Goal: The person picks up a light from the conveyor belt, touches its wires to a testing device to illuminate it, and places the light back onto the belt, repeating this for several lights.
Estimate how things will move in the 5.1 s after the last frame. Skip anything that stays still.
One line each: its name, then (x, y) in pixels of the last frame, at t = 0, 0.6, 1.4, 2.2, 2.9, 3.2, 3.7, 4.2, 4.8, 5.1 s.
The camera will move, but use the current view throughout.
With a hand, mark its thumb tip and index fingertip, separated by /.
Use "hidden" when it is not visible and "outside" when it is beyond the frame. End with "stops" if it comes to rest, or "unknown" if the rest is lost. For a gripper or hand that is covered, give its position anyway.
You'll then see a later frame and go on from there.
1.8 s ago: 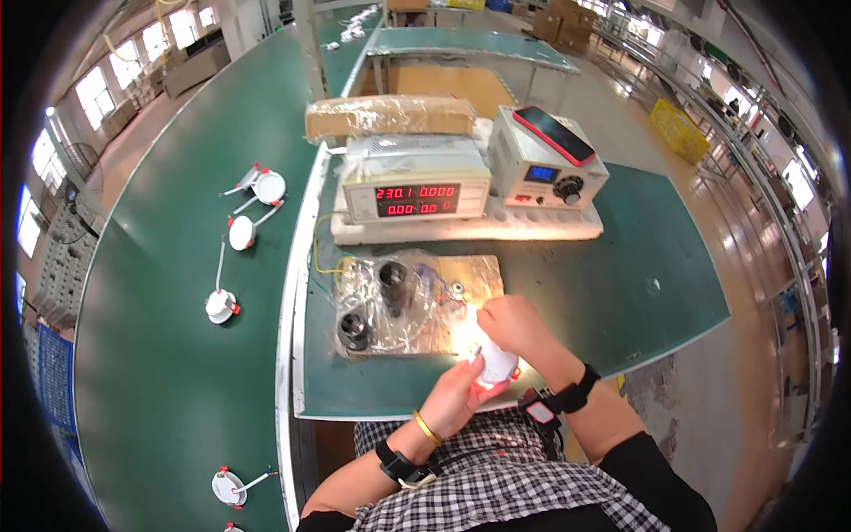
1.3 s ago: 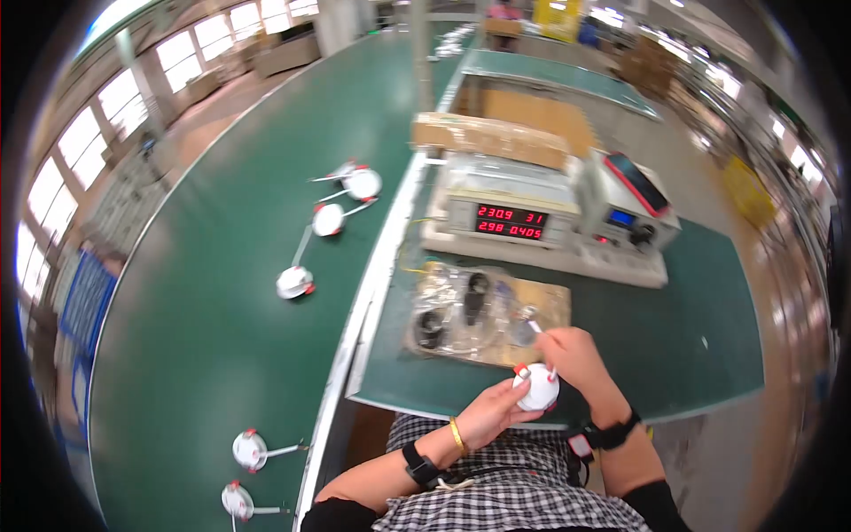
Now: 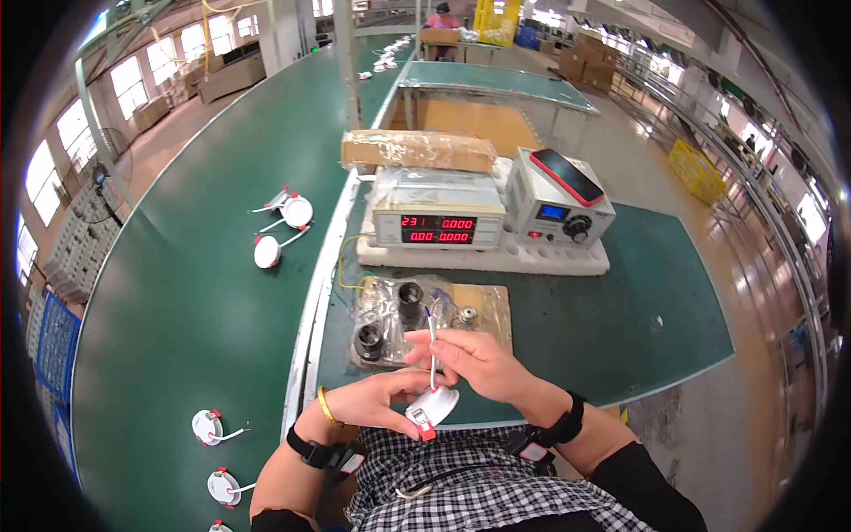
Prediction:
white round downlight with red clips: (432, 407) (483, 402) (471, 367) (485, 378) stops
left hand: (421, 439)/(447, 386) (448, 360)/(454, 325) (482, 387)/(472, 356) (486, 388)/(484, 373) (470, 372)/(489, 371) (480, 378)/(492, 374) (487, 386)/(490, 372) (485, 384)/(492, 370) (485, 385)/(491, 370) (492, 394)/(494, 375)
right hand: (438, 347)/(413, 337) (480, 345)/(463, 351) (514, 316)/(497, 312) (493, 331)/(495, 335) stops

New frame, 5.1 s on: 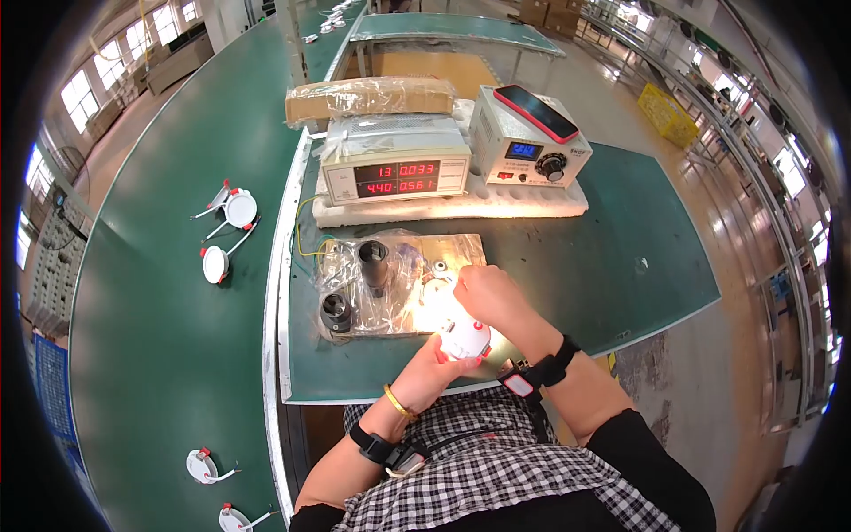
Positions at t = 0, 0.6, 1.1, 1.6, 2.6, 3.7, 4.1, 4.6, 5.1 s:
white round downlight with red clips: (464, 339) (466, 336) (432, 307) (436, 307) (426, 310) (204, 397) (209, 457) stops
white round downlight with red clips: (215, 265) (215, 265) (215, 265) (215, 265) (215, 265) (215, 265) (180, 293) (217, 352) (439, 375)
left hand: (477, 360)/(477, 337) (469, 348)/(472, 328) (414, 317)/(430, 295) (421, 326)/(430, 296) (407, 323)/(426, 300) (204, 392)/(207, 382) (228, 290)/(220, 279) (248, 321)/(246, 315) (426, 351)/(431, 339)
right hand: (464, 289)/(468, 291) (462, 288)/(467, 290) (452, 330)/(460, 269) (441, 345)/(451, 280) (436, 343)/(441, 281) (456, 332)/(452, 290) (480, 328)/(472, 303) (444, 338)/(430, 327) (431, 320)/(426, 313)

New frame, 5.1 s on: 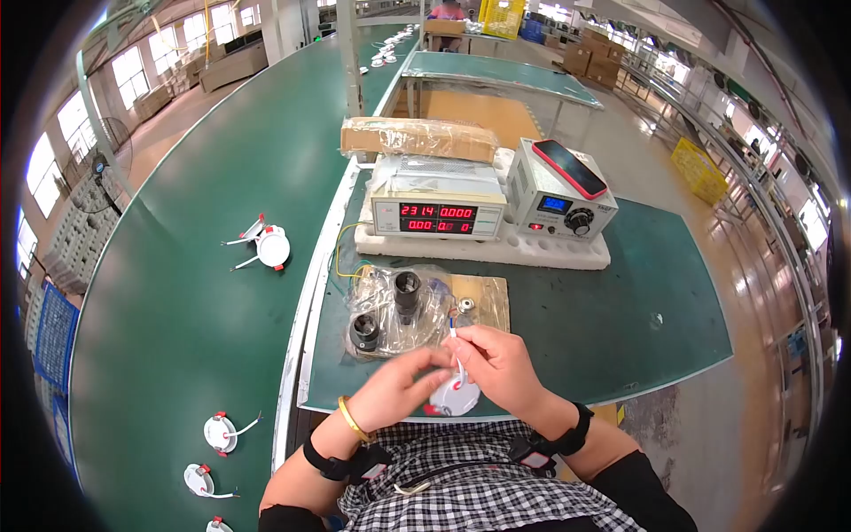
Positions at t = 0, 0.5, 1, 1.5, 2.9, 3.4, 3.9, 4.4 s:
white round downlight with red clips: (455, 394) (480, 407) (473, 365) (483, 373) (492, 367) stops
left hand: (445, 375)/(450, 365) (450, 329)/(456, 318) (468, 399)/(461, 360) (484, 390)/(485, 369) (493, 370)/(506, 363) (500, 378)/(506, 366) stops
right hand: (454, 346)/(450, 340) (468, 349)/(461, 347) (510, 310)/(495, 306) (499, 320)/(493, 322) (484, 324)/(486, 327) stops

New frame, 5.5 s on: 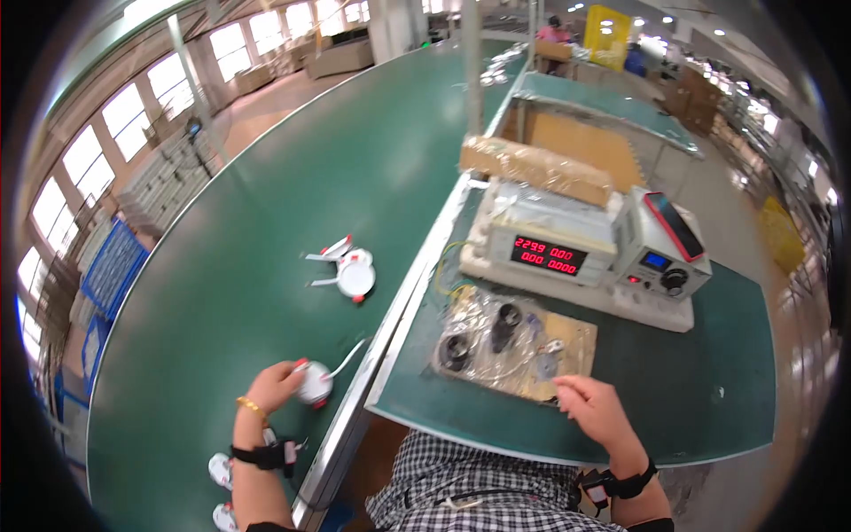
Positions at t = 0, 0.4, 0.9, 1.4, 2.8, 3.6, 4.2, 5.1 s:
white round downlight with red clips: (312, 382) (307, 405) stops
white round downlight with red clips: (355, 278) (363, 273) (450, 346) (555, 412) (564, 432) (569, 416) (561, 401) (560, 408)
left hand: (304, 376)/(299, 369) (379, 289)/(367, 255) (444, 370)/(420, 320) (538, 440)/(524, 382) (549, 383)/(550, 341) (557, 423)/(563, 409) (557, 413)/(563, 396) (556, 411)/(568, 402)
right hand: (563, 392)/(557, 384) (553, 419)/(551, 409) (535, 400)/(520, 391) (601, 365)/(585, 353) (572, 387)/(562, 381) (585, 366)/(584, 372) (569, 363)/(574, 371) (568, 364)/(570, 370)

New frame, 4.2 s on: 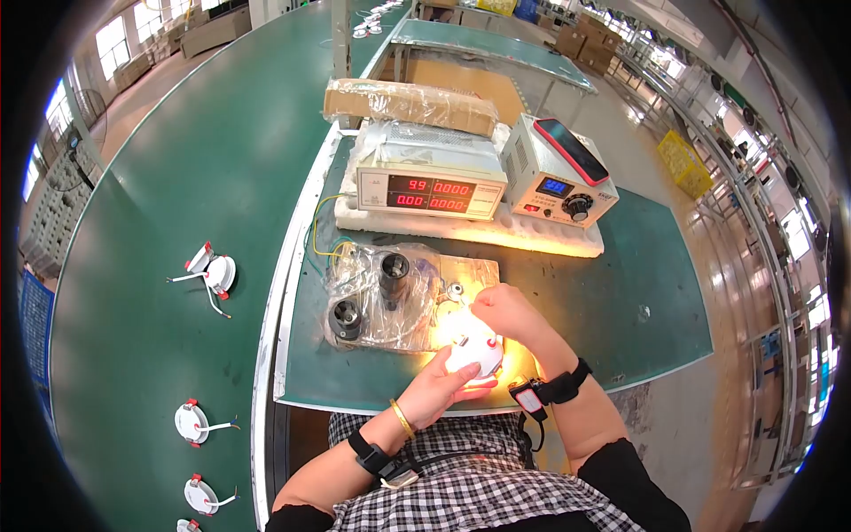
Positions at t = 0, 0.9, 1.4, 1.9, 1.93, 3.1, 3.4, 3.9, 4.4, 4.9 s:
white round downlight with red clips: (476, 355) (479, 362) (485, 360) (481, 356) (481, 356) (483, 358) (477, 363) (200, 442) stops
white round downlight with red clips: (199, 259) (199, 259) (199, 259) (199, 259) (199, 259) (199, 259) (199, 259) (199, 259) (233, 217) (153, 206)
left hand: (475, 366)/(478, 345) (475, 363)/(486, 351) (473, 360)/(486, 351) (482, 372)/(483, 353) (482, 371)/(483, 353) (456, 346)/(484, 345) (469, 365)/(482, 354) (191, 395)/(170, 380) (256, 258)/(246, 223) (183, 209)/(180, 200)
right hand: (476, 308)/(483, 315) (475, 309)/(479, 315) (477, 308)/(483, 315) (476, 310)/(480, 314) (476, 310)/(480, 314) (474, 309)/(478, 314) (473, 311)/(476, 316) (467, 339)/(460, 336) (466, 369)/(462, 360) (452, 395)/(444, 388)

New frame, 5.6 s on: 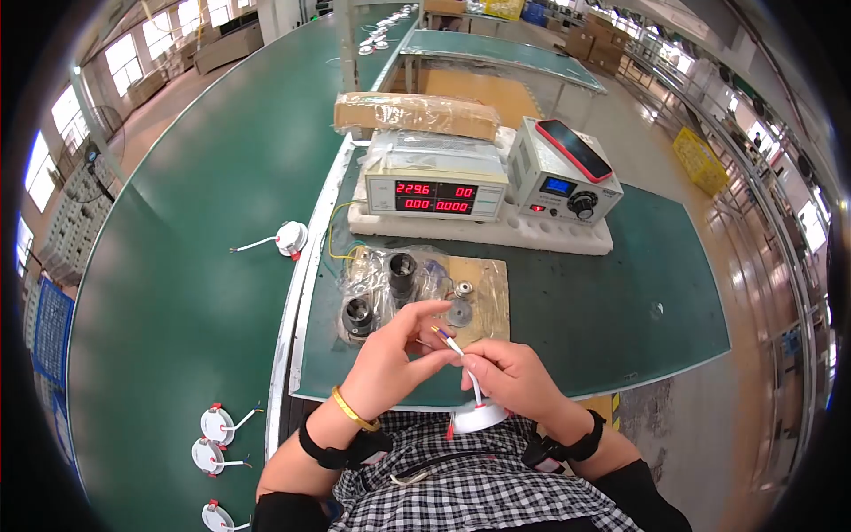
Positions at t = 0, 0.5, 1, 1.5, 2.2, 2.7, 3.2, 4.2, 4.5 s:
white round downlight with red clips: (477, 416) (460, 399) (476, 388) (478, 371) (487, 365) (477, 362) stops
left hand: (451, 351)/(450, 320) (455, 323)/(462, 301) (474, 323)/(482, 306) (448, 334)/(435, 298) (482, 380)/(482, 360) (479, 373)/(484, 358) (467, 357)/(486, 357) (481, 371)/(484, 356) (480, 370)/(486, 358)
right hand: (468, 364)/(456, 364) (474, 349)/(456, 347) (473, 345)/(468, 343) (508, 309)/(503, 308) (514, 301)/(504, 304) (483, 309)/(490, 312) (477, 307)/(487, 312) stops

